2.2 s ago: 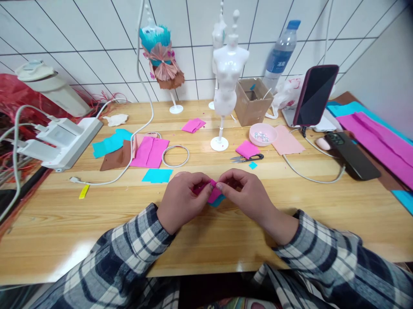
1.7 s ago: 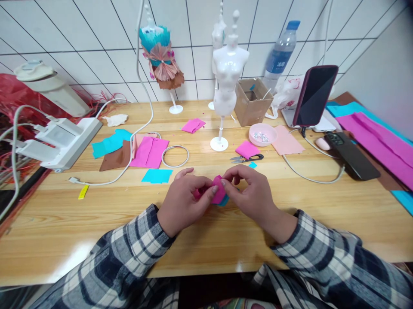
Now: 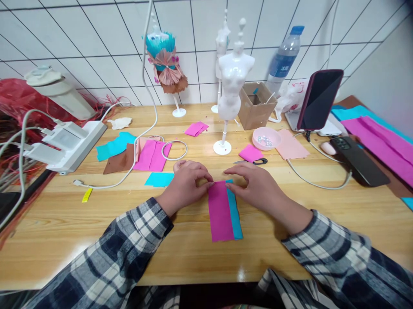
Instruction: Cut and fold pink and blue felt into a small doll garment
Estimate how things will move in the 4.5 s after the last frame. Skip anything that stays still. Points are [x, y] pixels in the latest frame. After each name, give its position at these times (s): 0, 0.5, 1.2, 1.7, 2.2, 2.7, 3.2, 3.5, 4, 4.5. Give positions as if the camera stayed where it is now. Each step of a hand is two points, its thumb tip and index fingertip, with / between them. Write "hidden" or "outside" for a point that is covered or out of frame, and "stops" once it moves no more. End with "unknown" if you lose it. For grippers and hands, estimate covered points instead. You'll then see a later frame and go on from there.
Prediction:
layered pink and blue felt strip: [225, 210] [226, 210] [225, 212] [226, 214] [227, 214] [231, 216] [217, 208] [217, 210] [213, 177] [218, 172]
left hand: [211, 182]/[211, 184] [213, 184]/[212, 185] [212, 185]/[212, 189] [212, 190]/[210, 194] [212, 189]/[207, 194] [215, 188]/[215, 185] [216, 186]/[212, 188] [217, 190]/[213, 192] [191, 163]/[193, 158] [220, 200]/[218, 188]
right hand: [228, 184]/[225, 176] [230, 182]/[227, 181] [234, 184]/[231, 187] [237, 185]/[233, 188] [233, 183]/[233, 185] [232, 186]/[232, 187] [229, 187]/[227, 181] [226, 190]/[225, 187] [237, 190]/[227, 194] [232, 187]/[230, 187]

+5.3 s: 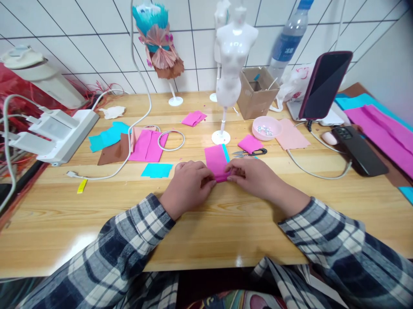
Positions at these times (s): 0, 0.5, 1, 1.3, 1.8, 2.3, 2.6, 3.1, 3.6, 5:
thin white tape roll: [171, 141] [171, 141] [171, 141] [171, 141] [171, 141] [171, 141] [171, 141] [171, 141] [172, 144] [208, 165]
left hand: [214, 182]/[212, 182] [214, 181]/[207, 182] [212, 179]/[203, 164] [214, 179]/[204, 162] [208, 177]/[212, 176] [204, 172]/[207, 173] [194, 166]/[197, 165] [187, 160]/[188, 158] [169, 155]/[169, 153] [215, 185]/[222, 182]
right hand: [230, 176]/[226, 176] [231, 178]/[228, 175] [231, 177]/[231, 171] [221, 178]/[219, 178] [220, 179]/[219, 179] [219, 184]/[220, 183] [221, 184]/[221, 184] [219, 184]/[221, 184] [227, 175]/[224, 172] [220, 178]/[219, 172]

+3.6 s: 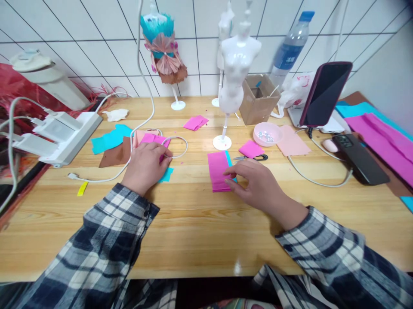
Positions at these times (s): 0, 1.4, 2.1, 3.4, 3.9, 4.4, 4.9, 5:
thin white tape roll: [174, 148] [209, 171] [207, 175] [172, 153] [174, 156] stops
small piece of white tape: hidden hidden hidden [227, 174] [215, 172] [215, 179] [217, 181] [218, 181]
left hand: [171, 159]/[170, 157] [216, 191]/[224, 188] [213, 190]/[217, 188] [185, 165]/[185, 164] [215, 170]/[213, 179] [214, 177]/[212, 184] [213, 179]/[211, 187] [214, 181]/[212, 188]
right hand: [228, 181]/[226, 177] [222, 185]/[221, 179] [223, 186]/[221, 186] [233, 174]/[227, 174] [231, 179]/[218, 172] [224, 181]/[215, 178] [221, 185]/[218, 179] [221, 184]/[218, 182]

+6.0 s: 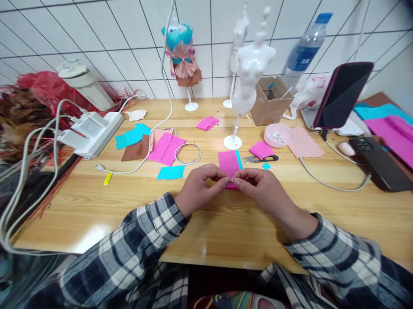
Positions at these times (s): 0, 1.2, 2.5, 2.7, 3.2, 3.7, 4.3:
small piece of white tape: [232, 180] [228, 181] [213, 173] [224, 177] [224, 171] [214, 160] [213, 159]
left hand: [230, 180]/[228, 185] [225, 182]/[227, 185] [212, 170]/[211, 179] [222, 176]/[221, 182] [221, 174]/[226, 173] [211, 156]/[215, 165] [211, 155]/[216, 166]
right hand: [233, 181]/[232, 183] [233, 182]/[229, 183] [245, 170]/[237, 165] [240, 178]/[250, 142] [247, 162]/[262, 134] [281, 84]/[289, 62] [281, 91]/[286, 69]

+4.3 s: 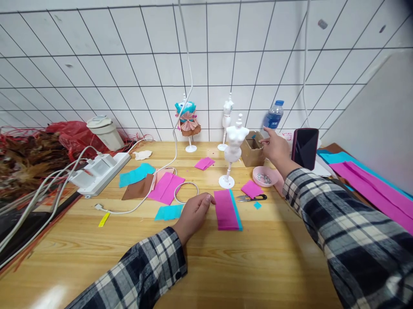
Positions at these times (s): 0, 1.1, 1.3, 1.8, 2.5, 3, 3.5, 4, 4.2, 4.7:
small piece of white tape: [212, 199] [227, 223] [226, 221] [223, 223] [225, 223] [228, 208] [231, 203] [229, 208] [229, 207] [228, 200]
left hand: [210, 196]/[215, 206] [227, 222]/[227, 224] [226, 222]/[226, 223] [223, 224]/[222, 227] [224, 227]/[226, 229] [225, 228]/[228, 229] [221, 224]/[220, 217] [223, 230]/[222, 228] [221, 228]/[221, 229] [214, 228]/[213, 226]
right hand: [263, 143]/[264, 129] [228, 218]/[230, 223] [226, 217]/[227, 221] [225, 225]/[223, 226] [226, 225]/[225, 222] [229, 226]/[229, 226] [231, 217]/[230, 218] [229, 217]/[224, 217] [230, 217]/[224, 215] [227, 219]/[228, 214]

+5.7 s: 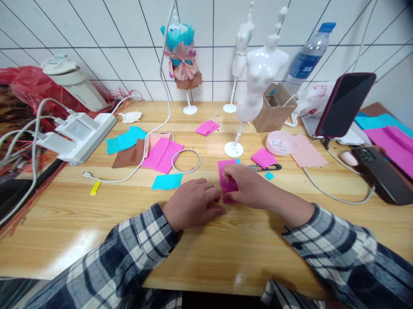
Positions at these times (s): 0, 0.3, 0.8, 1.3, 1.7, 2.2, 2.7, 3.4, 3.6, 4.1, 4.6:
left hand: [224, 209]/[215, 204] [224, 203]/[216, 202] [213, 190]/[210, 194] [221, 197]/[222, 200] [221, 202]/[223, 204] [218, 197]/[219, 201] [208, 193]/[217, 179] [208, 193]/[215, 191] [209, 195]/[216, 192] [212, 198]/[218, 191] [220, 207]/[217, 202]
right hand: [228, 194]/[230, 185] [228, 194]/[230, 186] [228, 189]/[235, 176] [220, 193]/[233, 182] [219, 197]/[233, 190] [220, 196]/[221, 192] [244, 167]/[236, 165] [294, 86]/[285, 78] [272, 139]/[264, 131] [231, 204]/[230, 199] [230, 204]/[230, 202]

